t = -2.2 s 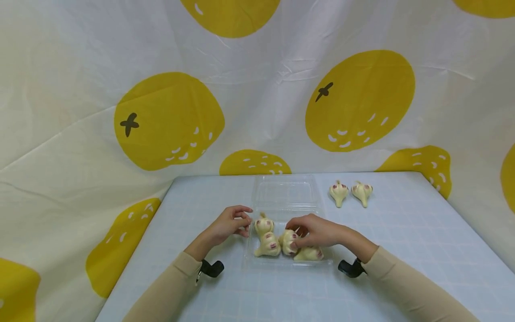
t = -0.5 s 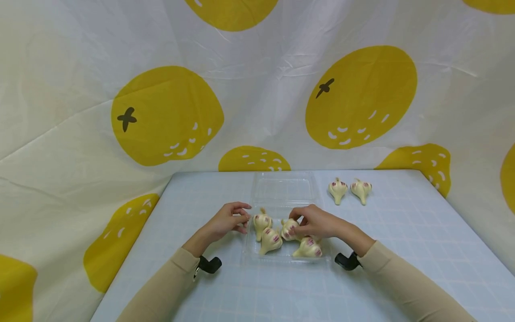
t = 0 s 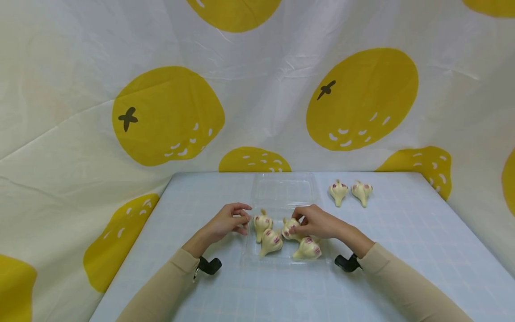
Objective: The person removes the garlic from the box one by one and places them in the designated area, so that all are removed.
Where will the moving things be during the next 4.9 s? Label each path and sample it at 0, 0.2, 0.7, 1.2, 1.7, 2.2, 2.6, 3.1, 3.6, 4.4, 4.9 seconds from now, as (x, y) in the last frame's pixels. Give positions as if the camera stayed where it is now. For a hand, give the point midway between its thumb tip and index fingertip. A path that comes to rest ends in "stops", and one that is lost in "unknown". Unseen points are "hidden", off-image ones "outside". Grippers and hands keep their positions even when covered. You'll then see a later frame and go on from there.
white garlic bulb with purple marks: (291, 229) (291, 229) (290, 227) (290, 221) (296, 214) (311, 206) (321, 204) (334, 200) (348, 197) (376, 189) (385, 187)
right hand: (292, 230) (291, 231) (291, 227) (292, 222) (299, 214) (314, 206) (325, 205) (338, 200) (352, 196) (379, 185) (390, 182)

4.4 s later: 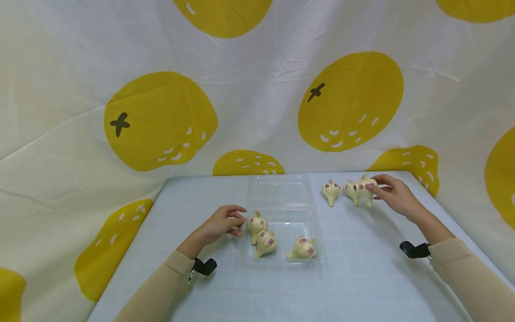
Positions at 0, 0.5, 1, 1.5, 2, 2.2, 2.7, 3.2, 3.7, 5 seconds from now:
white garlic bulb with purple marks: (367, 188) (375, 186) stops
right hand: (369, 184) (380, 180) (383, 181) (382, 183) (381, 183) (380, 183) (380, 183) (384, 186) (386, 184) (331, 210)

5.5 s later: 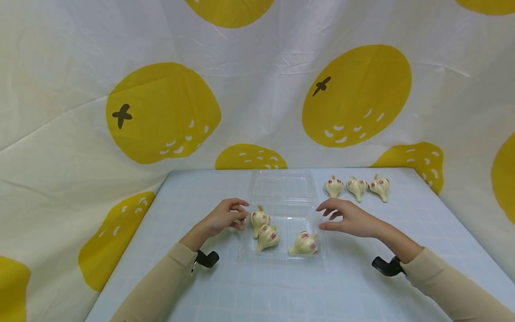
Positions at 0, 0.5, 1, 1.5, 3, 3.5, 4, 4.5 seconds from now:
white garlic bulb with purple marks: (304, 243) (303, 244) (297, 239) (288, 235) (289, 234) (291, 226) (306, 209) (330, 202)
right hand: (319, 221) (309, 243) (303, 238) (297, 233) (285, 235) (289, 225) (304, 209) (331, 200)

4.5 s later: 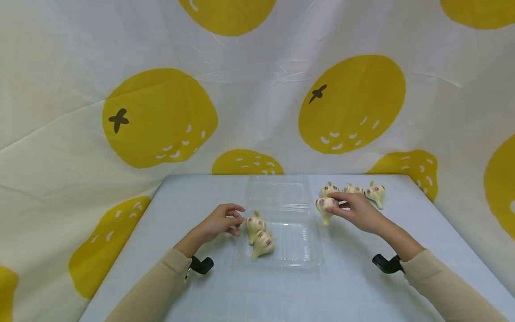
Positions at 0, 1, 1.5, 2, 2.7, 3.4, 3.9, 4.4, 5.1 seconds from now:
white garlic bulb with purple marks: (327, 207) (335, 218) stops
right hand: (327, 205) (335, 215) (332, 217) (332, 217) (305, 223) (268, 248) (262, 247) stops

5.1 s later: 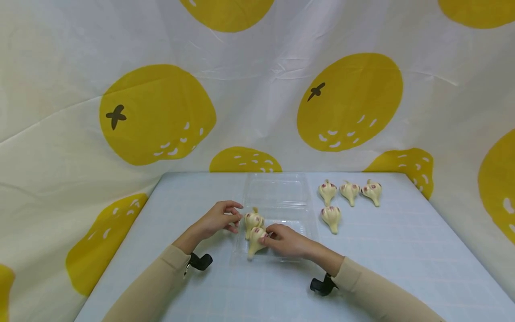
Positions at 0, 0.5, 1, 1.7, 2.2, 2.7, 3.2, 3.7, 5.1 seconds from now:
white garlic bulb with purple marks: (257, 239) (265, 233) (285, 222) (318, 212) (331, 211) (345, 210) (356, 211) stops
right hand: (259, 241) (266, 236) (286, 222) (320, 211) (334, 209) (348, 207) (358, 209) stops

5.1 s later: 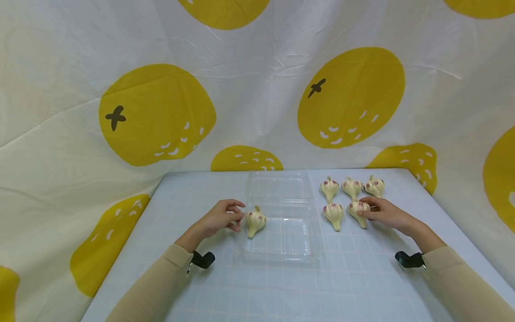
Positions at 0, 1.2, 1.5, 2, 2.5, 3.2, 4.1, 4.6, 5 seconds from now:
white garlic bulb with purple marks: (256, 221) (256, 221) (256, 221) (256, 221) (256, 221) (256, 219) (255, 227) (256, 228) (265, 226)
right hand: (359, 209) (334, 204) (313, 214) (287, 226) (269, 221) (257, 221) (253, 226) (254, 227) (263, 225)

